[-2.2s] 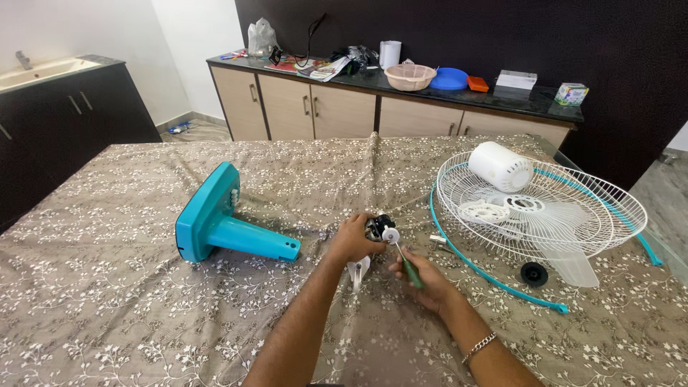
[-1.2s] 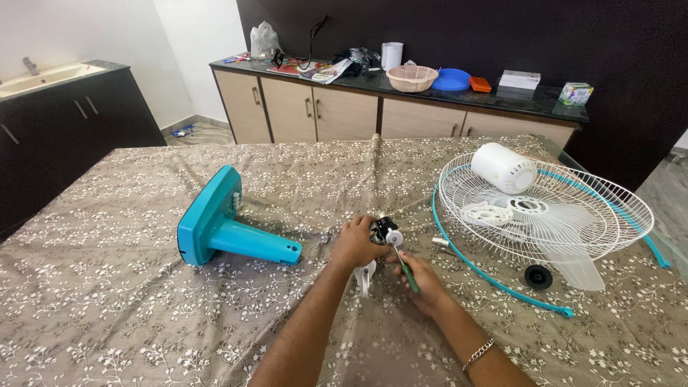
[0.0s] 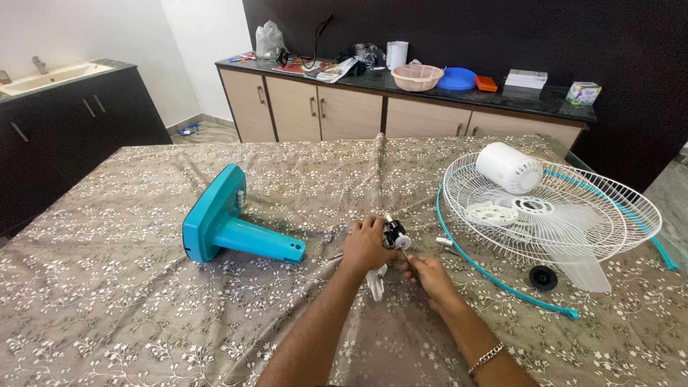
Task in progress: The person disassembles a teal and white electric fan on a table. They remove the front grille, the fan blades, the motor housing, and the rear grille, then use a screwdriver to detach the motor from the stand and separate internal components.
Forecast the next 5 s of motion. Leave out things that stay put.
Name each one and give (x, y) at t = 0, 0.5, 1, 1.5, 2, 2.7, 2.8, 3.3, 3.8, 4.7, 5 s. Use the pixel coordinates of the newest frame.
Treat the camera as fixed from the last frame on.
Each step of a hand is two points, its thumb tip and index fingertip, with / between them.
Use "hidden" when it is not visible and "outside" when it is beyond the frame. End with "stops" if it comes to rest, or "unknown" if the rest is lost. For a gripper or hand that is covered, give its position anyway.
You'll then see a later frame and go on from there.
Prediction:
right hand: (410, 256)/(401, 263) (407, 259)/(410, 262) (403, 260)/(403, 257) (406, 258)/(393, 263) (407, 258)/(395, 261) (404, 255)/(393, 259) (406, 256)/(394, 259) (406, 256)/(394, 260) (409, 256)/(404, 255) (408, 261)/(413, 256) (407, 261)/(412, 253)

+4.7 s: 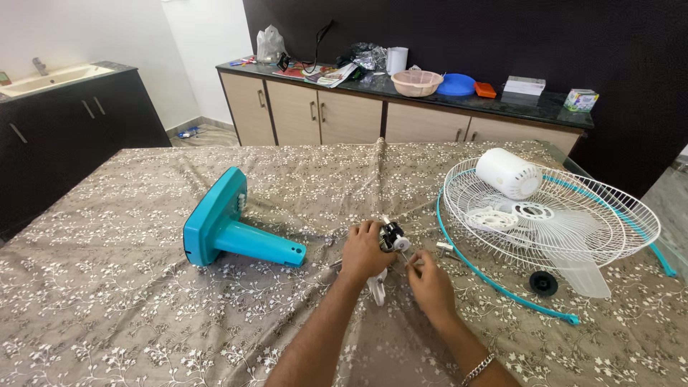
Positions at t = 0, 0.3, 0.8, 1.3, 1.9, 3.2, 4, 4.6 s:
green-handled screwdriver: (412, 264) (410, 263) (410, 258) (410, 257) (410, 257) (422, 244) (454, 253) (455, 250)
right hand: (409, 266)/(413, 261) (408, 266)/(412, 258) (406, 258)/(414, 251) (406, 258)/(413, 251) (403, 257)/(413, 246) (417, 249)/(419, 243) (451, 258)/(456, 255) (448, 255)/(452, 252)

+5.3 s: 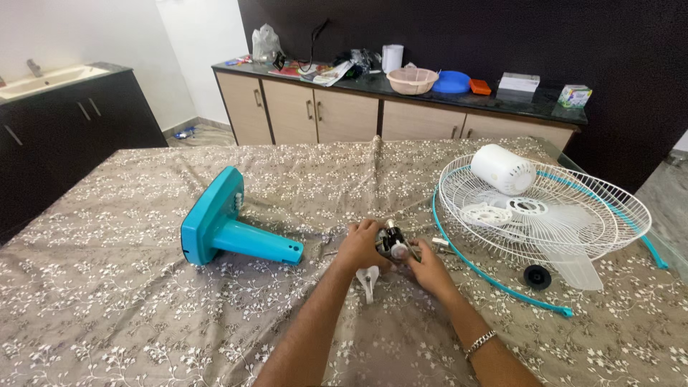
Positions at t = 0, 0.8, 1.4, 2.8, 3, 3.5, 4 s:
fan motor assembly with white bracket: (388, 242) (375, 251) stops
white plastic oscillation shaft: (390, 224) (390, 224) (402, 251) stops
left hand: (389, 270)/(382, 225) (368, 248)/(344, 227) (354, 273)/(343, 246) (362, 291)/(352, 281) (358, 293)/(359, 283) (363, 289)/(355, 278) (375, 289)/(360, 275)
right hand: (401, 253)/(408, 243) (403, 251)/(412, 263) (392, 251)/(408, 252) (398, 247)/(404, 261) (398, 248)/(404, 264) (388, 266)/(406, 245) (383, 269)/(402, 254)

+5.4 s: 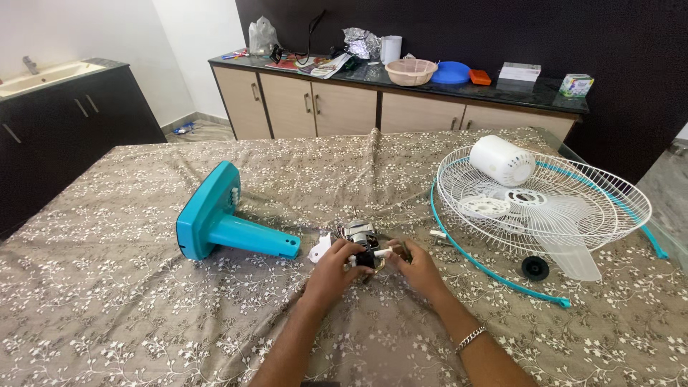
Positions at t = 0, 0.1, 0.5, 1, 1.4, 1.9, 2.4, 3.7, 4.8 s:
white plastic oscillation shaft: (383, 253) (381, 253) (371, 256) stops
left hand: (369, 272)/(362, 250) (366, 271)/(362, 250) (343, 259)/(342, 253) stops
right hand: (387, 254)/(389, 248) (386, 256)/(387, 247) (378, 262)/(378, 251) (374, 264)/(380, 255) (375, 254)/(380, 264) (368, 262)/(375, 260) stops

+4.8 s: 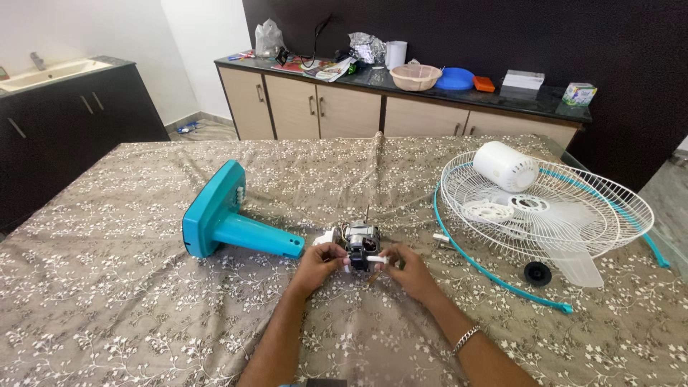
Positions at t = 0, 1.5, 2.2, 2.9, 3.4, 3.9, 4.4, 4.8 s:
white plastic oscillation shaft: (377, 259) (375, 256) (377, 258) (377, 258) (376, 257) (379, 261) (396, 258) (409, 255)
right hand: (376, 268)/(382, 259) (374, 265)/(382, 248) (382, 260)/(389, 264) (380, 266)/(385, 253) (382, 258)/(390, 271) (385, 257)/(392, 267) (375, 275)/(384, 262) (400, 256)/(402, 254)

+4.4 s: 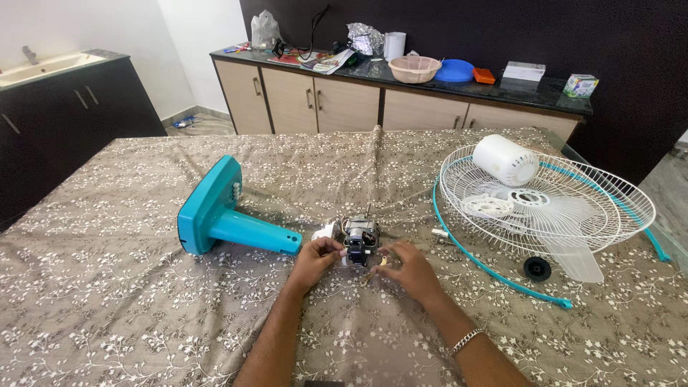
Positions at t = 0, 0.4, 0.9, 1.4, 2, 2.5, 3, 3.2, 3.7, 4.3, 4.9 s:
white plastic oscillation shaft: (395, 254) (408, 251) (448, 244) (451, 251) stops
small yellowish strip: (383, 262) (383, 262) (383, 265) hidden hidden hidden hidden hidden (439, 253) stops
left hand: (343, 254)/(342, 252) (346, 251)/(338, 246) (371, 281)/(371, 274) (375, 283)/(379, 276) (369, 262)/(343, 235) (376, 268)/(351, 245) (372, 269)/(340, 244) (373, 279)/(347, 252) outside/(397, 346) outside/(407, 382) (390, 370)/(404, 375)
right hand: (374, 271)/(383, 259) (398, 252)/(400, 250) (437, 249)/(447, 243) (390, 282)/(389, 264) (425, 238)/(424, 225) (433, 247)/(436, 238) (412, 254)/(421, 235) (399, 257)/(410, 242) (436, 346)/(420, 340) outside outside/(474, 384)

